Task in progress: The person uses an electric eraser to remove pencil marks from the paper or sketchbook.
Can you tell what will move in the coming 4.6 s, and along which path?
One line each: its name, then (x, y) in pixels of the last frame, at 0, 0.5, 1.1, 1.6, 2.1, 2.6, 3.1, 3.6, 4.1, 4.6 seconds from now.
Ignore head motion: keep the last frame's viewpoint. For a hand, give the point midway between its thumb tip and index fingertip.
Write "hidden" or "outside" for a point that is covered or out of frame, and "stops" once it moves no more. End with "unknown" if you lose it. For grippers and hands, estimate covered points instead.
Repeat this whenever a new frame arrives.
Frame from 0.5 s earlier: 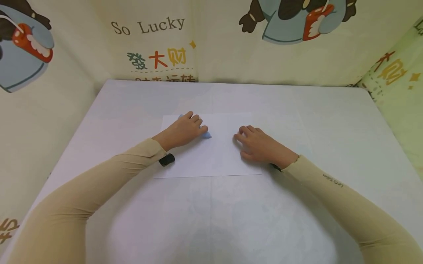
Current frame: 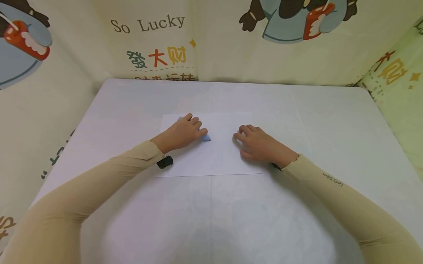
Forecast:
light blue electric eraser: (196, 130) (195, 129) (204, 129) (193, 130) (190, 131) (205, 129) (201, 129) (190, 129) (197, 129) (202, 114)
left hand: (197, 130) (196, 129) (206, 129) (194, 132) (192, 132) (208, 131) (203, 130) (191, 132) (198, 130) (203, 116)

